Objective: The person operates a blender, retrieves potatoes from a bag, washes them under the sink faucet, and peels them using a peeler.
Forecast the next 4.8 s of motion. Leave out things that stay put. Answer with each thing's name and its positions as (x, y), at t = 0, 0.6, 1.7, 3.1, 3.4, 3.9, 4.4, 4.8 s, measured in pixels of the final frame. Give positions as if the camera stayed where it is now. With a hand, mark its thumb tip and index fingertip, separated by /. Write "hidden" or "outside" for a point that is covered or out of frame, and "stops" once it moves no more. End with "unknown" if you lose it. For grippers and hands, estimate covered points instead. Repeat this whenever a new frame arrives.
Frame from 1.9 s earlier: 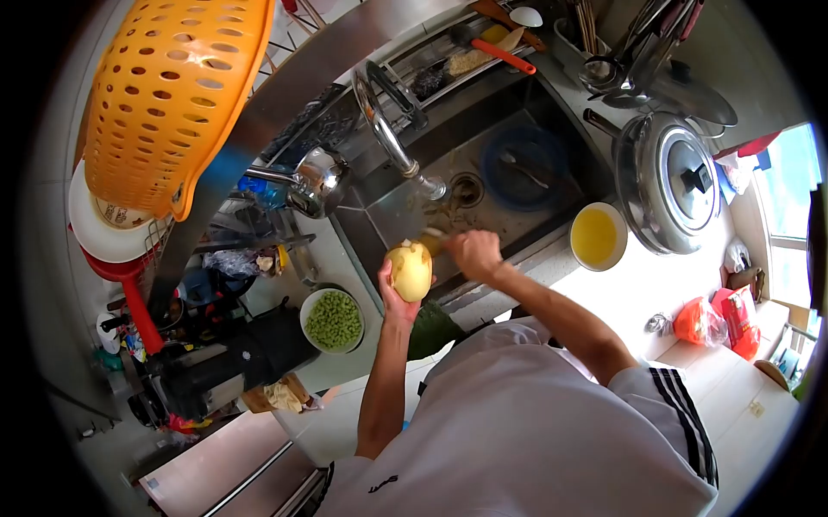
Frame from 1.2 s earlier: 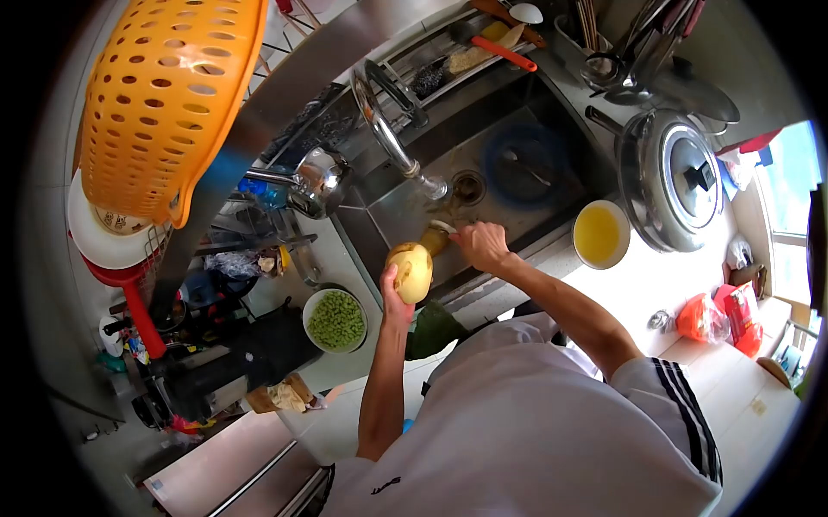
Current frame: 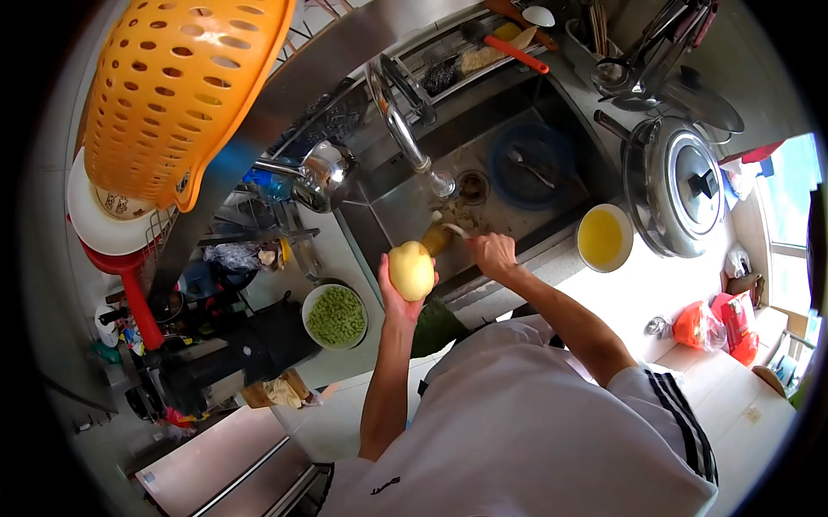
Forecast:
large potato: (411, 271) (411, 261) (414, 271) (465, 239) (463, 241) (446, 253) (419, 266) (422, 273)
white peeler: (457, 230) (419, 253) (452, 232) (497, 210) (494, 210) (472, 219) (433, 243) (431, 249)
left hand: (381, 254)/(412, 247) (379, 249)/(410, 240) (387, 256)/(420, 249) (476, 286)/(468, 271) (449, 258)/(446, 251) (451, 269)/(427, 225) (430, 274)/(419, 250) (437, 280)/(423, 255)
right hand: (464, 245)/(465, 241) (442, 265)/(442, 251) (466, 247)/(465, 243) (487, 233)/(476, 227) (483, 237)/(475, 229) (455, 254)/(459, 244) (445, 263)/(451, 248) (453, 263)/(457, 255)

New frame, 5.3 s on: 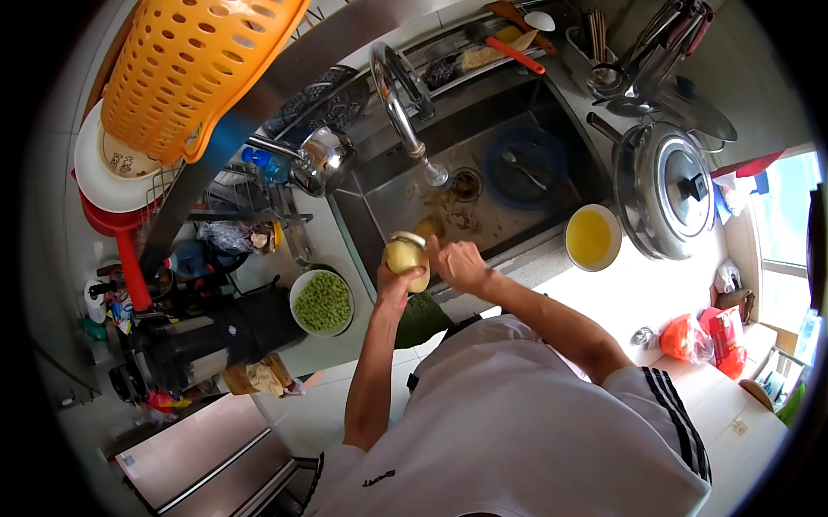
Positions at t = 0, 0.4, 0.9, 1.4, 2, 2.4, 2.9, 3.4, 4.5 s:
large potato: (408, 262) (404, 258) (402, 260) (396, 253) (400, 247) (395, 244) (406, 251) stops
white peeler: (414, 239) (413, 238) (436, 228) (416, 229) (435, 202) (408, 229) (444, 214) (418, 225) (435, 218)
left hand: (424, 270)/(411, 245) (410, 263)/(408, 243) (403, 265)/(405, 242) (388, 259)/(397, 239) (386, 242)/(390, 226) (416, 259)/(388, 224) (415, 266)/(404, 232) (417, 260)/(405, 232) (419, 265)/(392, 231)
right hand: (443, 256)/(440, 241) (441, 257)/(437, 242) (444, 244)/(445, 234) (441, 244)/(442, 235) (431, 221)/(424, 229) (422, 245)/(427, 245) (454, 228)/(459, 229) (439, 242)/(443, 235) (448, 238)/(452, 237)

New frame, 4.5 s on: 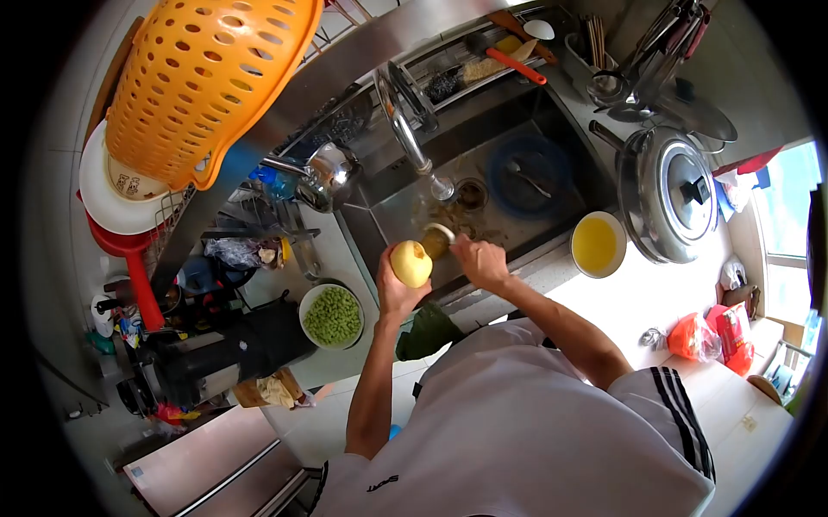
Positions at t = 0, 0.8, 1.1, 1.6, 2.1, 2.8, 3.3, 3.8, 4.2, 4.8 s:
large potato: (410, 264) (402, 259) (405, 261) (417, 266) (416, 265) (410, 266) (405, 268) (409, 268) (405, 260) (391, 293)
white peeler: (442, 231) (416, 254) (445, 225) (429, 220) (415, 223) (430, 227) (413, 254) (437, 239) (438, 226) (456, 229)
left hand: (428, 278)/(400, 245) (423, 269)/(387, 242) (428, 282)/(404, 245) (422, 286)/(421, 251) (431, 286)/(416, 246) (430, 281)/(405, 250) (426, 281)/(410, 256) (429, 280)/(408, 253) (426, 275)/(405, 249) (368, 284)/(395, 275)
right hand: (456, 251)/(460, 250) (436, 262)/(442, 257) (459, 245)/(463, 240) (436, 246)/(443, 248) (430, 248)/(439, 240) (446, 248)/(451, 242) (435, 269)/(438, 257) (446, 257)/(451, 251) (457, 252)/(458, 248) (463, 245)/(472, 246)

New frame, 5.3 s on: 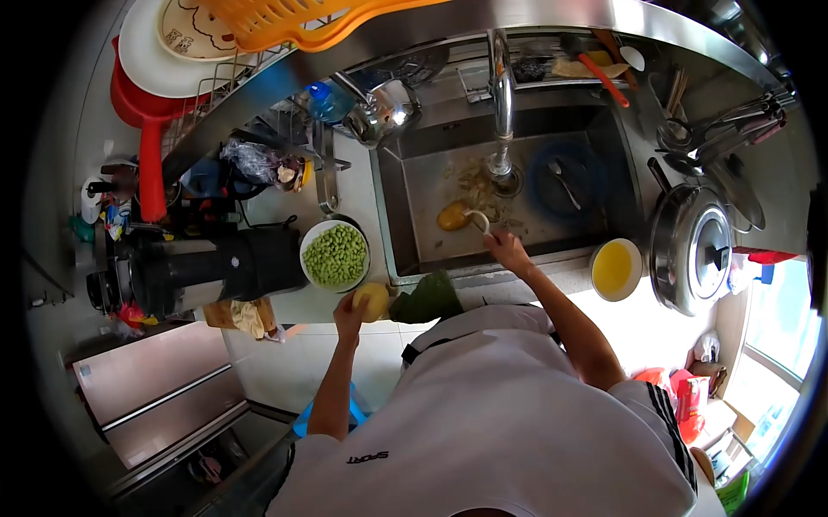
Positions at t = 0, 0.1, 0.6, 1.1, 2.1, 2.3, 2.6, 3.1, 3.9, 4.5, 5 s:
smaller potato: (454, 216) (454, 216) (460, 214) (465, 223) (436, 229) (440, 236) (433, 235) (441, 234) (438, 233) (436, 229) (443, 237)
white peeler: (480, 221) (483, 221) (507, 225) (512, 218) (442, 230) (488, 205) (460, 213) (486, 212) (482, 206) (457, 223) (461, 217)
left hand: (367, 299)/(358, 291) (359, 300)/(349, 293) (459, 219)/(459, 208) (462, 219)/(463, 213) (412, 215)/(444, 218) (417, 218)/(449, 222) (410, 216)/(444, 219) (419, 213)/(449, 216) (422, 210)/(447, 216) (420, 213)/(442, 215) (432, 217)/(450, 224)
right hand: (486, 237)/(491, 241) (487, 237)/(492, 239) (507, 249)/(514, 246) (517, 241)/(522, 240) (472, 242)/(474, 240) (491, 225)/(497, 220) (480, 239)/(479, 237) (485, 225)/(491, 223) (486, 226)/(490, 228) (476, 238)/(477, 234) (483, 235)/(484, 231)

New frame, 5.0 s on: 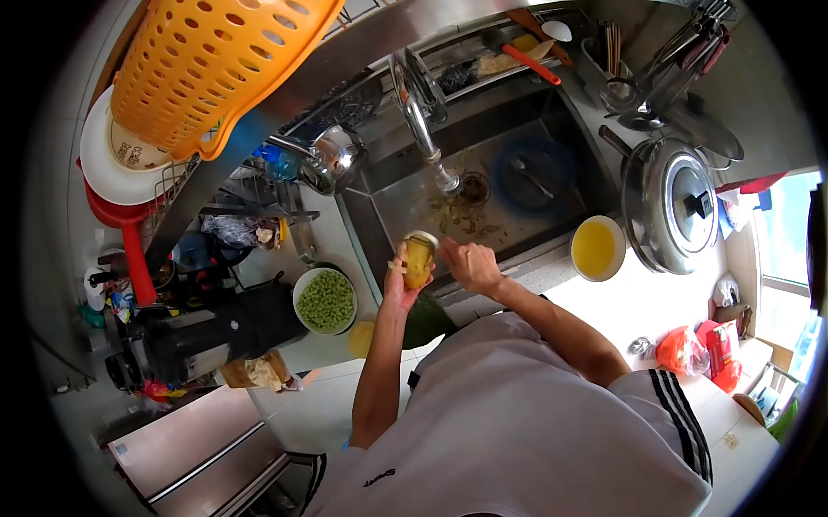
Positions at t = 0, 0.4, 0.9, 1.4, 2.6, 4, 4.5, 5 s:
white peeler: (424, 239) (424, 244) (438, 226) (419, 239) (449, 218) stops
right hand: (449, 251)/(450, 247) (445, 259)/(449, 252) (454, 248)/(455, 241) (443, 248)/(452, 247) (459, 234)/(466, 235) (459, 244)/(466, 240) (463, 239)/(466, 239) (466, 242)/(464, 235)

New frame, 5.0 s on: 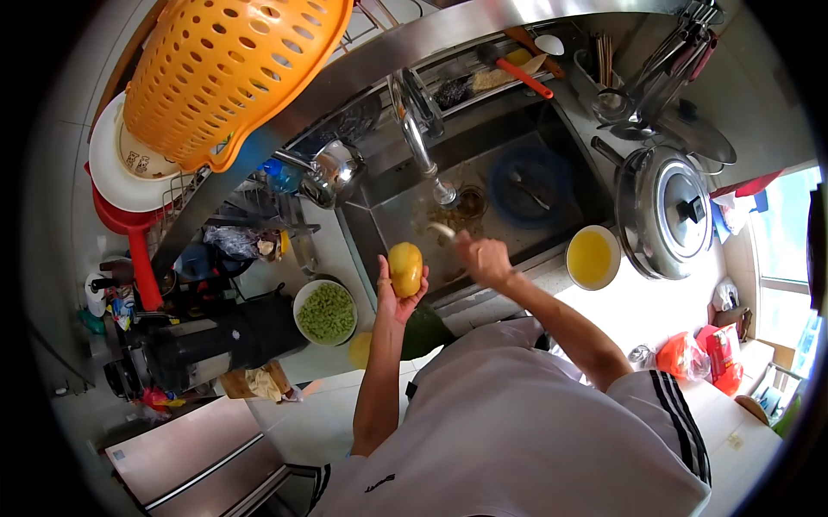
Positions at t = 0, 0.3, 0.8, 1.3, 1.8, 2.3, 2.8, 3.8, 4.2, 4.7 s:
white peeler: (444, 231) (454, 238) (416, 242) (445, 236) (450, 233) (413, 268) (436, 225) (439, 233) (447, 235) (418, 253)
left hand: (381, 256)/(411, 256) (386, 258)/(414, 258) (389, 256)/(415, 255) (388, 259)/(415, 256) (390, 261)/(415, 259) (390, 262)/(413, 257) (394, 255)/(425, 254) (428, 275)/(418, 246) stops
right hand: (463, 253)/(461, 247) (464, 251)/(466, 241) (444, 258)/(451, 254) (449, 252)/(452, 244) (458, 254)/(461, 252) (443, 271)/(442, 264) (439, 244)/(435, 256) (457, 250)/(459, 245) (454, 251)/(462, 248) (448, 258)/(450, 255)

